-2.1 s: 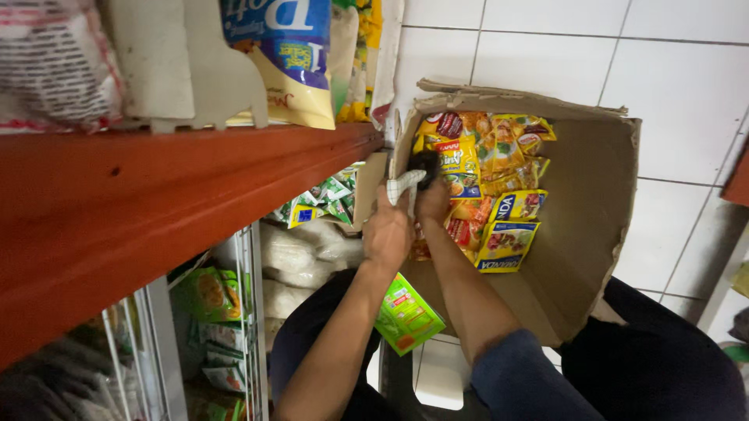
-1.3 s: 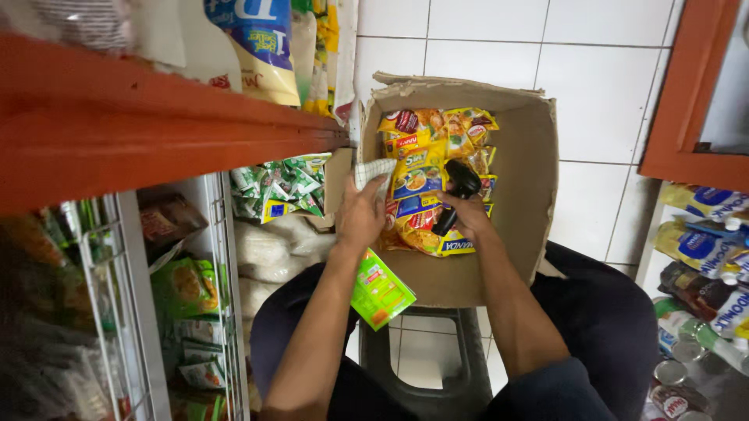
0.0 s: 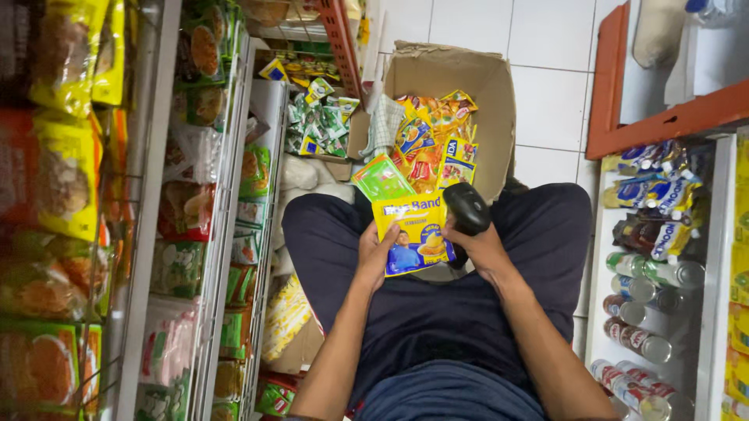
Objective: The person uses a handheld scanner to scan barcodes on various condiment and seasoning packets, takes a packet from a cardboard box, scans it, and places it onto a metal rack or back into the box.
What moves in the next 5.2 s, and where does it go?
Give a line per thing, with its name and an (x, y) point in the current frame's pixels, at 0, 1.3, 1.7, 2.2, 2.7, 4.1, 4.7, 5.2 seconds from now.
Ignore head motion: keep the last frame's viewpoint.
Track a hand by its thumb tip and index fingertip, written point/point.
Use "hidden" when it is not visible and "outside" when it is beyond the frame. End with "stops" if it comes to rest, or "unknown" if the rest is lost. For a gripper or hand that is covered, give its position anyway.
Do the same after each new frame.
black handheld barcode scanner: (466, 210) (455, 212) (467, 214) (452, 232) (447, 235) (424, 119) (393, 177) (376, 216)
white checkered cloth: (382, 124) (382, 124) (382, 124) (382, 124) (382, 124) (387, 114) (360, 156) (366, 182)
yellow Blue Band margarine packet: (413, 233) (405, 221) (408, 216) (392, 199) (383, 201) (350, 199) (358, 203) (341, 196)
left hand: (398, 226)/(400, 220) (389, 216)/(403, 209) (399, 221)/(400, 209) (402, 225)/(386, 206) (392, 221)/(374, 204) (351, 210)/(342, 201) (358, 213)/(359, 202) (344, 207)/(350, 193)
right hand: (443, 234)/(450, 218) (437, 227)/(445, 216) (442, 226)/(450, 216) (440, 250)/(449, 243) (438, 253)/(443, 252) (408, 127)/(410, 119) (379, 200)/(384, 197) (375, 231)/(379, 208)

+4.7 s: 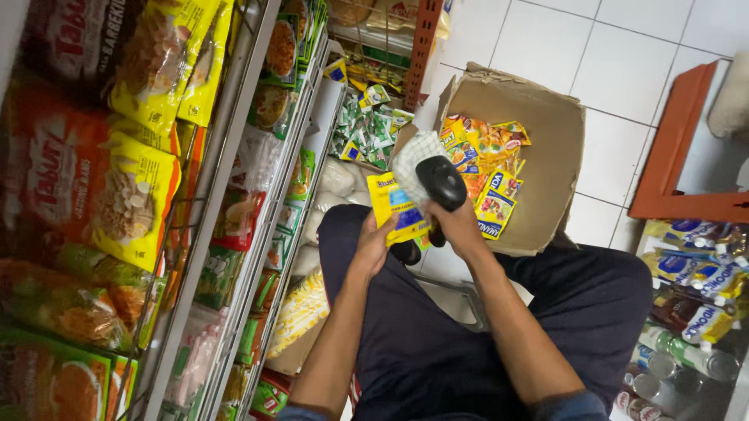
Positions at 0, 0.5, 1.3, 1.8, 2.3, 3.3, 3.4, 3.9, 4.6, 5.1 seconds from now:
black handheld barcode scanner: (440, 186) (417, 224) (483, 190) (425, 216) (457, 205) (590, 230) (586, 225) (610, 251) (478, 293) (336, 403)
white checkered cloth: (414, 161) (416, 188) (433, 204) (402, 218) (415, 220) (512, 209) (515, 205) (505, 212) stops
yellow Blue Band margarine packet: (396, 207) (380, 197) (385, 198) (385, 198) (409, 192) (489, 210) (492, 213) (516, 228) (407, 306) (267, 418)
left hand: (394, 218)/(396, 206) (382, 209)/(389, 195) (364, 198)/(387, 192) (385, 200)/(407, 193) (401, 194)/(414, 193) (476, 208)/(475, 206) (483, 215)/(479, 212) (503, 224)/(500, 221) (379, 314)/(389, 297) outside/(249, 388)
right hand: (422, 208)/(426, 206) (414, 239)/(421, 216) (456, 209)/(459, 193) (401, 235)/(408, 216) (431, 217)/(443, 211) (574, 223)/(576, 223) (570, 223)/(571, 224) (586, 249)/(587, 247) (450, 328)/(455, 287) outside/(303, 390)

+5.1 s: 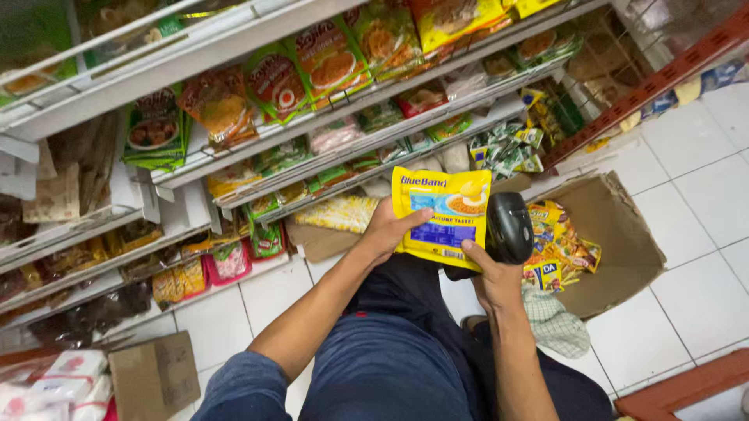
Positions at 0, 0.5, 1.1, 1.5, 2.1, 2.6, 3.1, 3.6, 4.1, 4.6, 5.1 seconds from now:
black handheld barcode scanner: (507, 230) (455, 235) (555, 282) (566, 289) (567, 289) (575, 289) (619, 296) (628, 302) (641, 288) (680, 282) outside
white checkered cloth: (554, 322) (554, 322) (554, 322) (554, 322) (554, 322) (554, 322) (554, 322) (507, 350) (518, 333) (526, 311) (605, 281)
yellow Blue Band margarine packet: (441, 216) (444, 203) (511, 250) (526, 260) (532, 264) (544, 262) (567, 268) (586, 258) (589, 222) stops
green Sajiku seasoning packets: (534, 239) (534, 239) (534, 239) (534, 239) (534, 239) (534, 239) (534, 239) (534, 239) (520, 235) (545, 240) (704, 293)
left hand: (431, 214)/(435, 198) (428, 209)/(441, 204) (501, 243)/(501, 244) (515, 254)/(515, 249) (522, 254)/(522, 252) (541, 263)/(538, 252) (556, 273)/(554, 260) (581, 261)/(572, 254) (541, 247)/(523, 222) (561, 244)/(560, 241) (728, 300)/(748, 283)
right hand: (463, 248)/(482, 214) (431, 246)/(442, 230) (534, 281)/(538, 280) (544, 291)/(550, 287) (546, 290)/(552, 284) (552, 290)/(560, 280) (602, 293)/(606, 301) (610, 305)/(628, 303) (624, 289)/(631, 287) (651, 282)/(655, 277) outside

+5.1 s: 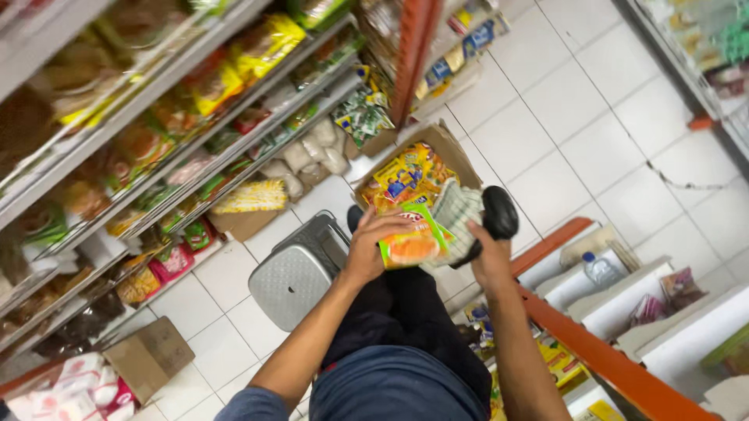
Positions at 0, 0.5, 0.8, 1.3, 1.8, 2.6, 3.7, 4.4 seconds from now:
black handheld barcode scanner: (496, 216) (423, 222) (362, 216) (290, 219) (244, 249) (196, 328) (203, 256) (193, 222)
white checkered cloth: (456, 219) (393, 308) (357, 292) (310, 285) (276, 274) (270, 348) (268, 306) (245, 265)
green Sajiku seasoning packets: (413, 236) (345, 296) (243, 301) (173, 296) (76, 327) outside (127, 302) (12, 346)
left hand: (401, 244)/(407, 228) (361, 290)/(368, 276) (265, 260)/(245, 240) (222, 255)/(230, 239) (168, 265)/(177, 258) (99, 283)/(118, 285) (174, 258)/(192, 230) (114, 288)/(121, 268)
right hand: (472, 224)/(481, 211) (429, 235)/(405, 228) (346, 248)/(340, 220) (278, 254)/(276, 218) (239, 286)/(233, 249) (201, 365)/(199, 340) (192, 295)/(192, 265) (181, 254)/(186, 237)

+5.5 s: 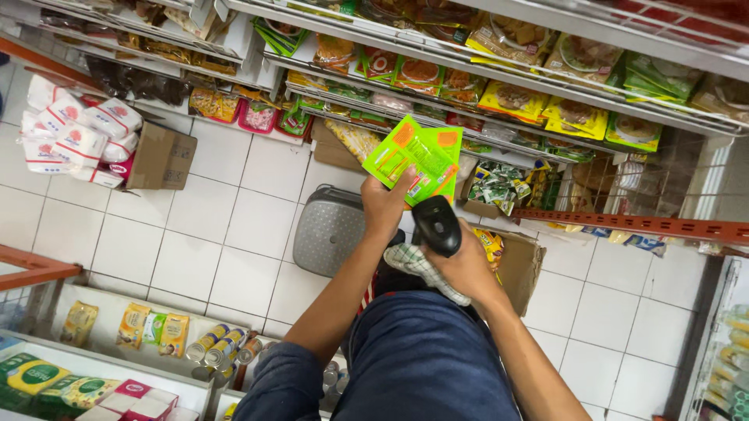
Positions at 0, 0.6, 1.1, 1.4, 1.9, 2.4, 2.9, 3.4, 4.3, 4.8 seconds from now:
black handheld barcode scanner: (437, 226) (495, 205) (455, 213) (484, 196) (449, 176) (440, 158) (446, 143) (434, 139) (445, 127) (454, 141)
white checkered cloth: (421, 269) (437, 249) (427, 260) (428, 249) (405, 232) (405, 212) (411, 191) (403, 190) (409, 164) (412, 175)
green Sajiku seasoning packets: (417, 161) (431, 184) (429, 173) (413, 170) (403, 150) (404, 129) (403, 114) (403, 109) (407, 85) (413, 83)
left hand: (412, 169)/(408, 162) (429, 196)/(427, 173) (415, 184)/(429, 184) (392, 171)/(399, 164) (398, 167)/(394, 153) (395, 140)/(390, 124) (392, 122)/(384, 113) (390, 116)/(387, 111) (388, 84)/(379, 84) (391, 93)/(382, 85)
right hand: (424, 249)/(433, 222) (456, 216)/(468, 193) (428, 228)/(441, 216) (452, 213)/(465, 193) (422, 191)/(434, 169) (420, 175)/(426, 153) (425, 162)/(429, 146) (417, 155)/(421, 132) (428, 139)/(432, 123) (437, 152)/(441, 135)

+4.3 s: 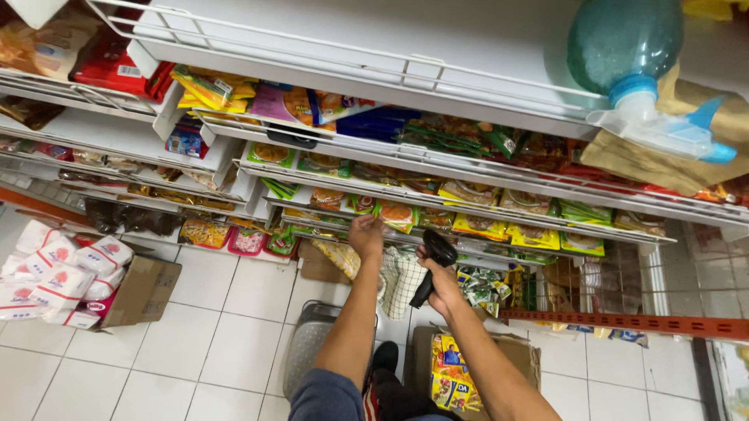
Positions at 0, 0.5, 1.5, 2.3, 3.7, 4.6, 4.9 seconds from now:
black handheld barcode scanner: (435, 255) (444, 265) outside (487, 381) (467, 378) stops
white checkered cloth: (401, 280) (405, 290) (454, 401) (458, 394) stops
open cardboard box of packets: (477, 372) (477, 372) (477, 372) (472, 375) (470, 382) (411, 312) (336, 323)
left hand: (380, 216)/(372, 216) (384, 225)/(376, 218) (507, 400)/(495, 384) (445, 387)/(428, 366) (428, 382)/(426, 387) (319, 335)/(309, 344) (253, 306)/(248, 304)
right hand: (421, 262)/(422, 248) (429, 273)/(430, 258) outside (469, 393)/(479, 393) outside outside (329, 410)/(324, 408)

